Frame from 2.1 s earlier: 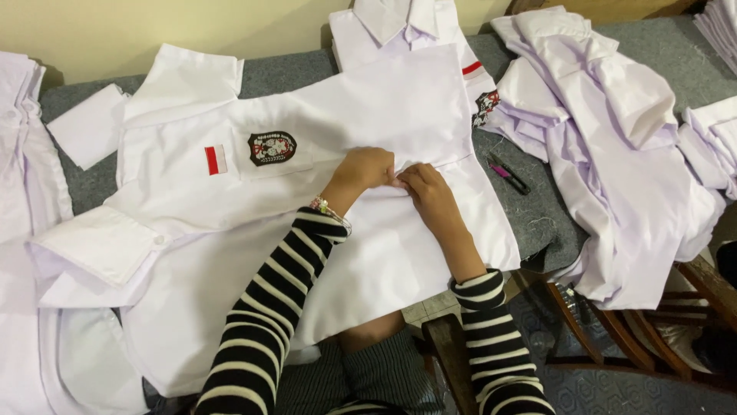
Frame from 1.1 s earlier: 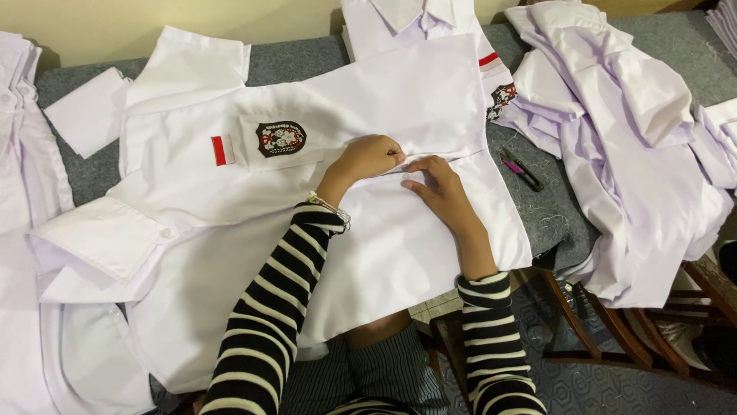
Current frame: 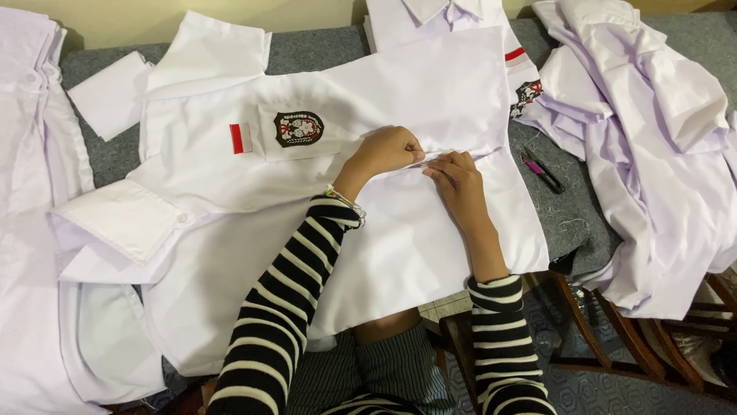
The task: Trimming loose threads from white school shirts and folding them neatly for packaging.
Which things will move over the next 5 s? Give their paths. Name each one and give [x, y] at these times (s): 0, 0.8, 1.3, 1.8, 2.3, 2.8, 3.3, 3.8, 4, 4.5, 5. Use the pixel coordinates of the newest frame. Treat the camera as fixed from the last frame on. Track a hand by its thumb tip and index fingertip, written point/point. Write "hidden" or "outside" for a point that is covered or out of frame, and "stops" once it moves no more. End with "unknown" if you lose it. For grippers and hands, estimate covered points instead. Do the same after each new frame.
left hand: [418, 158]/[418, 161] [420, 162]/[419, 161] [423, 166]/[421, 167] [422, 171]/[422, 165] [413, 174]/[411, 175] [416, 174]/[408, 177] [415, 175]/[410, 176] [415, 176]/[415, 168] [417, 175]/[416, 168] [412, 174]/[407, 176] [417, 174]/[417, 165]

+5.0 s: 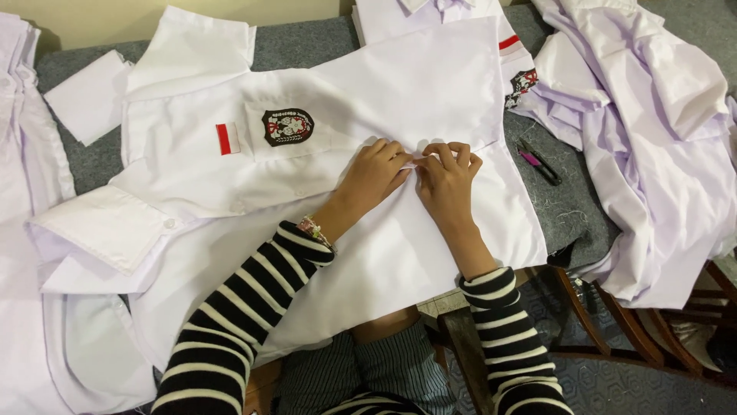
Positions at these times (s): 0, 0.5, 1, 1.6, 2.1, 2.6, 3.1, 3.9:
left hand: [409, 170]/[409, 161] [405, 173]/[407, 166] [404, 174]/[417, 162] [405, 173]/[418, 165] [405, 173]/[418, 164] [406, 174]/[418, 166] [405, 175]/[416, 169] [305, 282]/[310, 245]
right hand: [421, 164]/[417, 165] [420, 171]/[424, 174] [503, 122]/[511, 127] [496, 125]/[506, 125] [492, 138]/[500, 143] [501, 121]/[504, 131] [486, 119]/[503, 124] [439, 214]/[433, 184]

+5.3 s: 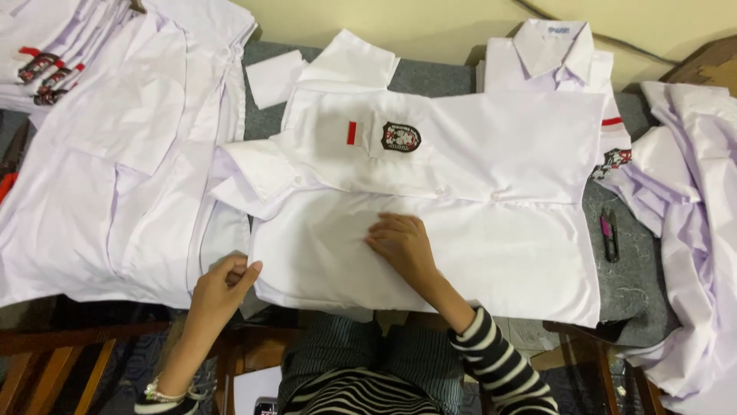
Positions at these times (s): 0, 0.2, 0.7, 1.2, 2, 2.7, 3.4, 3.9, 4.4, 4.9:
white short-sleeved school shirt with crest and flag patch: [397, 194] [396, 191] [401, 194] [401, 199] [369, 222] [363, 243] [352, 269] [395, 266] [398, 280] [397, 259]
left hand: [259, 267]/[255, 275] [255, 263]/[248, 284] [257, 247]/[246, 276] [245, 235]/[246, 222] [216, 138]/[213, 136] [260, 125]/[259, 129] [290, 277]/[274, 300] [272, 288]/[252, 290] [321, 192]/[314, 177] [310, 143]/[297, 147]
right hand: [365, 240]/[371, 240] [435, 234]/[426, 227] [563, 194]/[585, 199] [599, 211]/[605, 235] [513, 339]/[499, 350] [496, 318]/[489, 317] [433, 179]/[439, 166] [559, 185]/[579, 184] [544, 203]/[552, 217] [574, 210]/[586, 218]

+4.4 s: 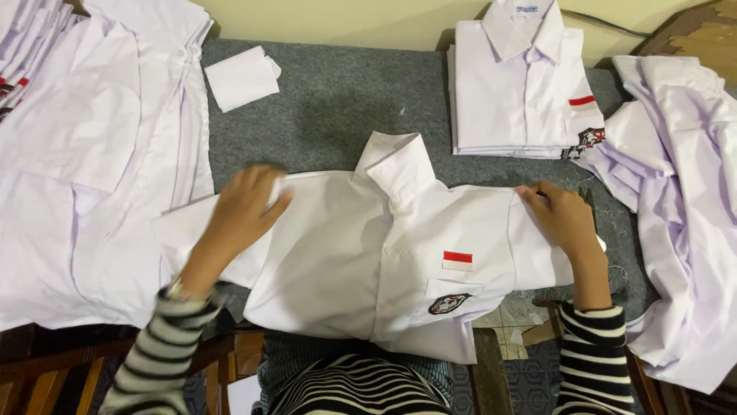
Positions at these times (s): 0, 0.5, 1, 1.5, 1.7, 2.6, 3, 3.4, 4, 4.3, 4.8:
white short-sleeved school shirt with crest and flag patch: [380, 277] [376, 257] [372, 256] [374, 252] [374, 250] [374, 248] [374, 248] [375, 247] [375, 246] [376, 250] [376, 252]
left hand: [291, 195]/[283, 180] [275, 144]/[263, 150] [339, 138]/[340, 134] [404, 153]/[395, 150] [410, 159]/[396, 160] [389, 124]/[379, 121] [384, 107]/[376, 112] [358, 97]/[366, 109] [398, 125]/[390, 124] [390, 156]/[381, 159] [398, 181]/[386, 177]
right hand: [520, 188]/[529, 200] [549, 192]/[562, 199] [472, 170]/[469, 161] [416, 133]/[405, 159] [417, 131]/[406, 156] [417, 144]/[417, 143] [415, 160]/[405, 156] [405, 167]/[403, 176] [417, 150]/[406, 164] [429, 148]/[417, 157] [427, 149]/[418, 154]

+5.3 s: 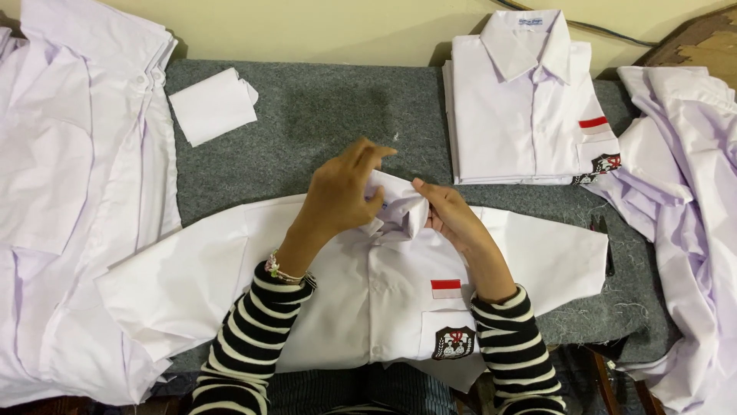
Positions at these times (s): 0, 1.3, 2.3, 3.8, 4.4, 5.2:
left hand: [379, 193]/[391, 155] [350, 202]/[347, 152] [359, 201]/[350, 189] [359, 181]/[348, 196] [358, 163]/[361, 180] [388, 207]/[391, 177]
right hand: [418, 182]/[411, 202] [413, 206]/[407, 177] [408, 191]/[398, 196] [360, 230]/[369, 228] [351, 243]/[339, 243] [399, 184]/[399, 180]

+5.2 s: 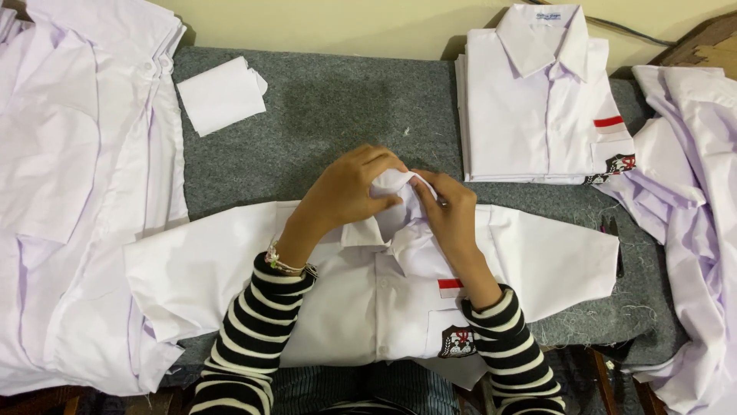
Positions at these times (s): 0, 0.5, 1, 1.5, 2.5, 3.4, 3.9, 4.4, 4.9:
left hand: [399, 203]/[402, 172] [388, 178]/[392, 174] [390, 181]/[389, 177] [385, 177]/[385, 179] [395, 174]/[401, 178] [407, 189]/[406, 179] [407, 186]/[395, 186] [385, 192]/[362, 184] [372, 172]/[360, 178]
right hand: [410, 180]/[410, 176] [411, 183]/[414, 179] [409, 190]/[414, 180] [415, 186]/[413, 178] [420, 202]/[423, 179] [415, 212]/[421, 170] [406, 194]/[419, 168] [417, 184]/[418, 178] [370, 244]/[384, 237]

